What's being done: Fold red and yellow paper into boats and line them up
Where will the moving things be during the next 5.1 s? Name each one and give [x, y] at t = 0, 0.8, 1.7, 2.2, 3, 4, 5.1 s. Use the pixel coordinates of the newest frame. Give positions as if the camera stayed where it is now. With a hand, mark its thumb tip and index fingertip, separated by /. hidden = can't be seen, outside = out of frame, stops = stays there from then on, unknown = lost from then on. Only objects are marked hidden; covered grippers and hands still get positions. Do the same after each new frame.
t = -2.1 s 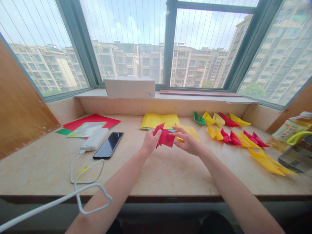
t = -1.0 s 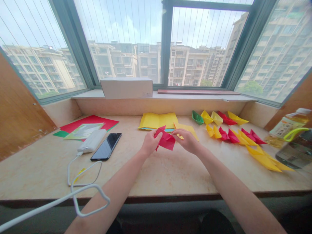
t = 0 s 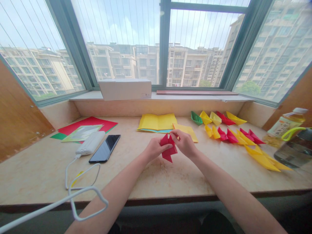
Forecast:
red folded paper boat: [168, 147] [166, 143] [167, 142] [168, 139] [168, 139] [168, 141] [167, 145]
left hand: [173, 145]/[170, 148] [168, 139]/[166, 143] [169, 141]/[168, 145] [169, 141]/[167, 141] [168, 142]/[166, 139] [168, 141]/[166, 142] [168, 141]/[168, 145]

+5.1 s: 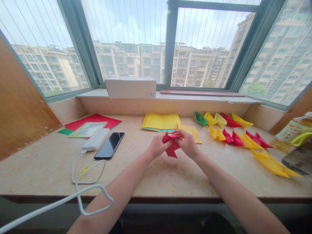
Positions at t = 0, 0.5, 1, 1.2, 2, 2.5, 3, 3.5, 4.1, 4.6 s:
red folded paper boat: [171, 144] [167, 137] [167, 136] [167, 136] [164, 133] [168, 133] [170, 135] [171, 134] stops
left hand: [172, 141]/[172, 144] [167, 133]/[165, 135] [167, 132]/[165, 134] [166, 132]/[165, 134] [164, 130]/[162, 131] [167, 131]/[165, 128] [169, 132]/[167, 131] [167, 130]/[167, 133] [166, 133]/[166, 127] [166, 134]/[168, 129]
right hand: [174, 137]/[172, 134] [177, 134]/[174, 131] [179, 133]/[175, 130] [178, 134]/[174, 131] [173, 139]/[172, 140] [174, 134]/[175, 127] [173, 135]/[171, 131] [177, 132]/[176, 126] [180, 133]/[175, 126] [182, 133]/[177, 131]

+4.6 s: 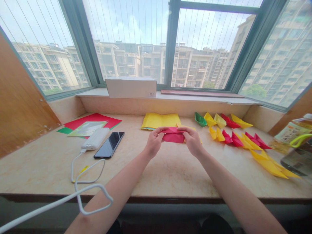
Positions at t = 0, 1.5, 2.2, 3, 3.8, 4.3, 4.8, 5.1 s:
left hand: [166, 134]/[169, 129] [167, 131]/[167, 129] [164, 127]/[166, 134] [164, 130]/[167, 134] [167, 131]/[168, 136] [166, 130]/[167, 135] [169, 131]/[171, 131] [168, 131]/[169, 134]
right hand: [182, 133]/[177, 131] [179, 131]/[177, 125] [180, 130]/[179, 125] [182, 130]/[180, 124] [182, 130]/[180, 125] [181, 131]/[180, 125] [175, 134]/[175, 131] [174, 134]/[173, 135]

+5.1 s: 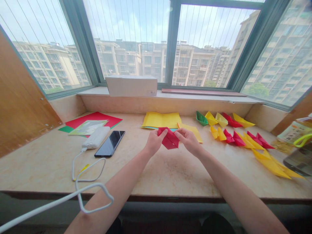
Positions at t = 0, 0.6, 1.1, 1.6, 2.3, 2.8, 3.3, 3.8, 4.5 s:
red folded paper boat: [169, 138] [168, 138] [168, 136] [167, 136] [172, 133] [172, 137] [178, 125] [163, 127] [168, 134]
left hand: [169, 130]/[170, 133] [166, 128]/[168, 134] [167, 129]/[167, 131] [165, 128]/[165, 131] [167, 128]/[165, 126] [167, 130]/[167, 133] [168, 130]/[169, 133] [164, 127]/[167, 127] [170, 131]/[174, 134]
right hand: [175, 133]/[174, 134] [172, 137]/[169, 137] [174, 136]/[174, 142] [174, 139]/[171, 140] [177, 133]/[174, 133] [176, 137]/[175, 137] [185, 129]/[183, 128] [174, 139]/[166, 134] [175, 135]/[171, 132]

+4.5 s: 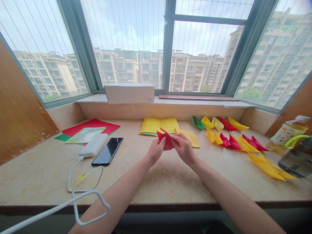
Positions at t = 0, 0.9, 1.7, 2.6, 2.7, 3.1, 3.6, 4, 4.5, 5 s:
red folded paper boat: [166, 140] [167, 136] [168, 135] [171, 136] [170, 135] [171, 135] [173, 135] [172, 134] [169, 136] [168, 139]
left hand: [168, 137]/[172, 139] [165, 136]/[171, 134] [167, 138]/[171, 137] [168, 137]/[172, 143] [167, 137]/[171, 144] [165, 136]/[169, 145] [168, 137]/[171, 146] [167, 138]/[170, 138] [168, 140]/[170, 136] [170, 142]/[170, 139]
right hand: [173, 141]/[168, 138] [173, 138]/[172, 136] [179, 134]/[184, 121] [183, 130]/[179, 129] [184, 129]/[179, 128] [182, 130]/[175, 131] [180, 132]/[175, 134] [180, 132]/[180, 125] [177, 138]/[174, 136] [174, 142]/[175, 140]

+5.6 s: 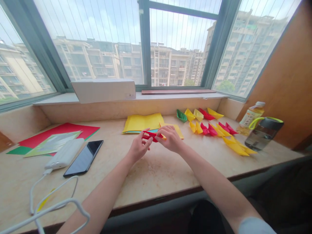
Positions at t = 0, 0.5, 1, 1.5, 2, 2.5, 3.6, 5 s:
left hand: [153, 138]/[150, 130] [149, 134]/[146, 129] [153, 137]/[149, 133] [150, 135]/[149, 138] [147, 133]/[148, 138] [150, 134]/[152, 140] [155, 141]/[157, 140] [152, 137]/[152, 136]
right hand: [156, 138]/[158, 138] [156, 140]/[155, 128] [159, 135]/[156, 129] [160, 131]/[160, 127] [158, 133]/[159, 124] [159, 133]/[161, 122] [157, 137]/[154, 136] [156, 136]/[156, 135]

